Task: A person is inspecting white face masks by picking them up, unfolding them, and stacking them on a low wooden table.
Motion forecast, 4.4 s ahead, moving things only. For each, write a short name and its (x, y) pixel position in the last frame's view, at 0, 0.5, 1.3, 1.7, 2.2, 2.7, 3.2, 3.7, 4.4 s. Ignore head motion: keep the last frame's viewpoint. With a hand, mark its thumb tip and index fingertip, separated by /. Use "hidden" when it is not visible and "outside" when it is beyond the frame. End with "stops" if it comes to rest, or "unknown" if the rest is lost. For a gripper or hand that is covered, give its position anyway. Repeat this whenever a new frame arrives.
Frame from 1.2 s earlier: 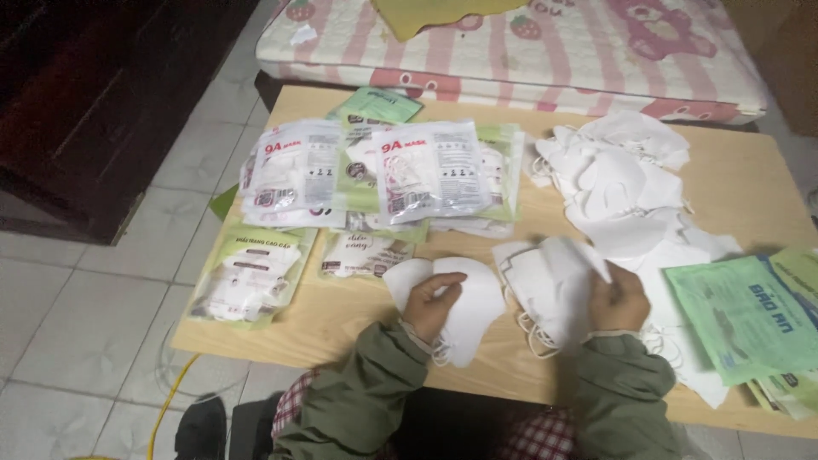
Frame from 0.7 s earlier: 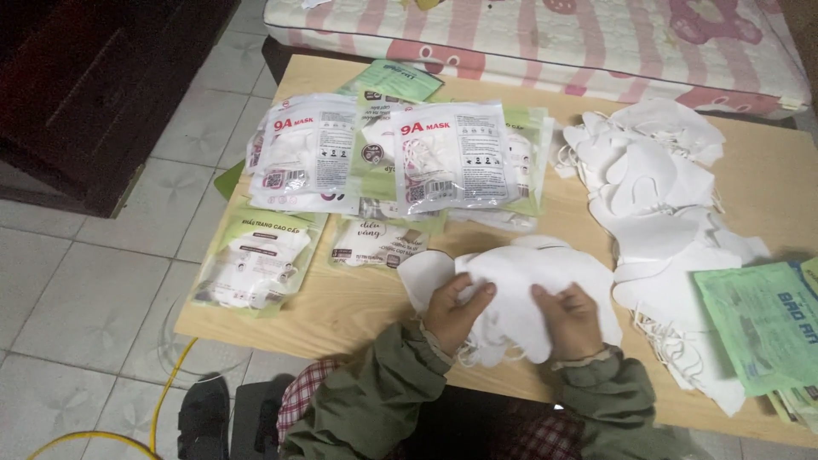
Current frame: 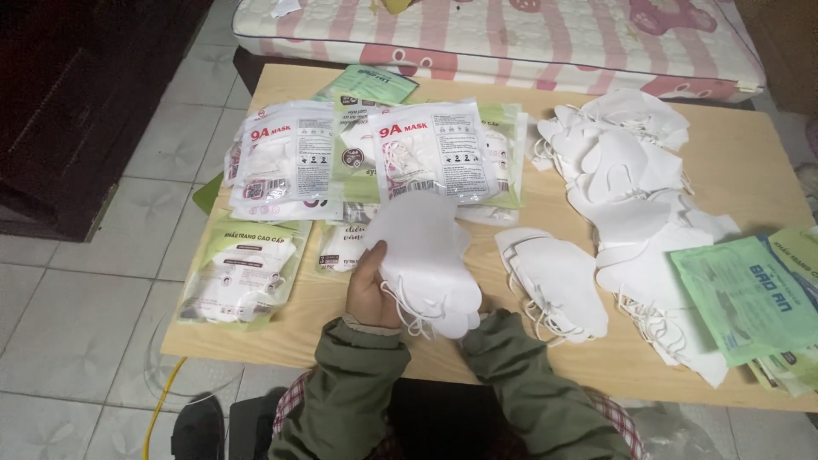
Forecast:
stack of white face masks: (426, 268) (422, 270) (473, 321) (469, 311) (470, 301) (462, 297) (460, 304) stops
white face mask: (560, 284) (560, 284) (560, 284) (560, 284) (562, 273) (564, 270) (498, 300) hidden hidden
white face mask: hidden hidden hidden hidden hidden hidden (583, 280) (549, 274) (537, 284)
left hand: (380, 240)/(395, 232) (372, 246)/(391, 233) (445, 275)/(453, 277) (455, 283)/(451, 270) (456, 279)/(456, 263) (448, 277)/(450, 266) (447, 276)/(446, 270) stops
right hand: (458, 276)/(459, 254) (463, 282)/(466, 273) (509, 296)/(500, 295) (533, 269)/(531, 258) (553, 276)/(575, 251) (557, 266)/(570, 245) (502, 285)/(514, 251) (557, 274)/(579, 249) (565, 261)/(568, 251)

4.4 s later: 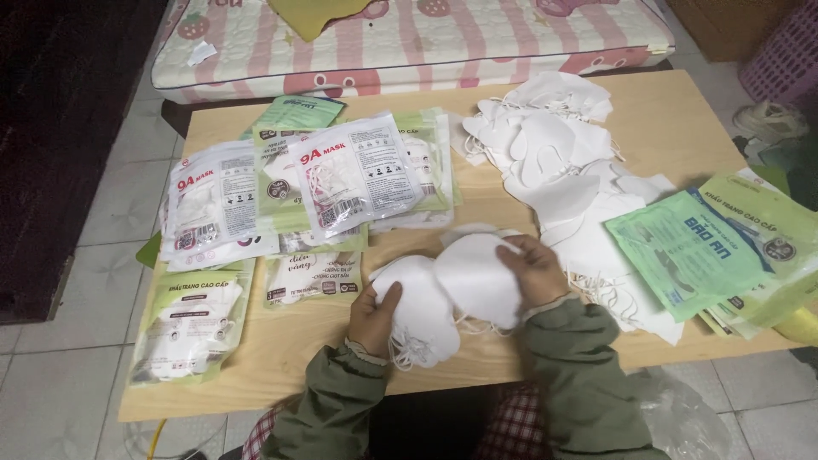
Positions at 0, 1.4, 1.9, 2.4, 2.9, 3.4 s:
white face mask: hidden (495, 268) (470, 288) (436, 296) (431, 296) hidden
left hand: (394, 285)/(394, 281) (398, 284)/(398, 278) (386, 282)/(391, 280) (390, 284)/(399, 279) (384, 276)/(395, 272) (393, 283)/(367, 260)
right hand: (503, 249)/(505, 238) (523, 250)/(527, 242) (501, 256)/(502, 247) (465, 262)/(468, 254) (461, 265)/(464, 254) (502, 254)/(510, 243)

